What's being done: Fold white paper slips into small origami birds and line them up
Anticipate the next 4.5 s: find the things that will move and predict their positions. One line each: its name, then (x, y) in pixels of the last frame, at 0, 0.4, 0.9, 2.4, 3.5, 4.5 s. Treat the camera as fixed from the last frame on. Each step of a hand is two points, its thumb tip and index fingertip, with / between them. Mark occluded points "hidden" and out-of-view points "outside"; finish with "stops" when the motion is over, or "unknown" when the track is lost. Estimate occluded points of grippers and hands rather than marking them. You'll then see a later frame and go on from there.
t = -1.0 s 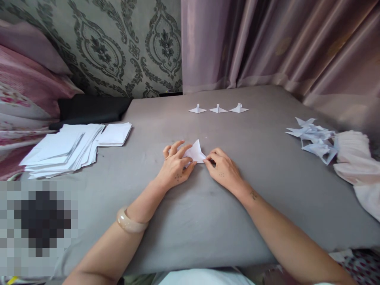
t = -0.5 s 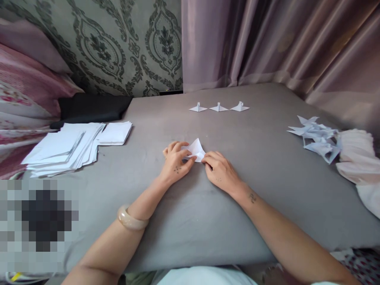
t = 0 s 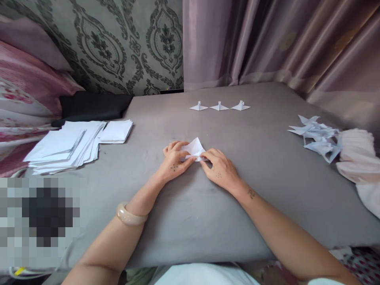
left hand: (196, 158)/(192, 161) (183, 162)/(189, 162) (194, 156)/(190, 144) (192, 162)/(202, 162) (196, 161)/(204, 159) (198, 163)/(193, 162)
right hand: (203, 161)/(200, 159) (203, 164)/(198, 163) (205, 164)/(199, 165) (206, 156)/(208, 162) (209, 156)/(209, 152) (208, 160)/(208, 161)

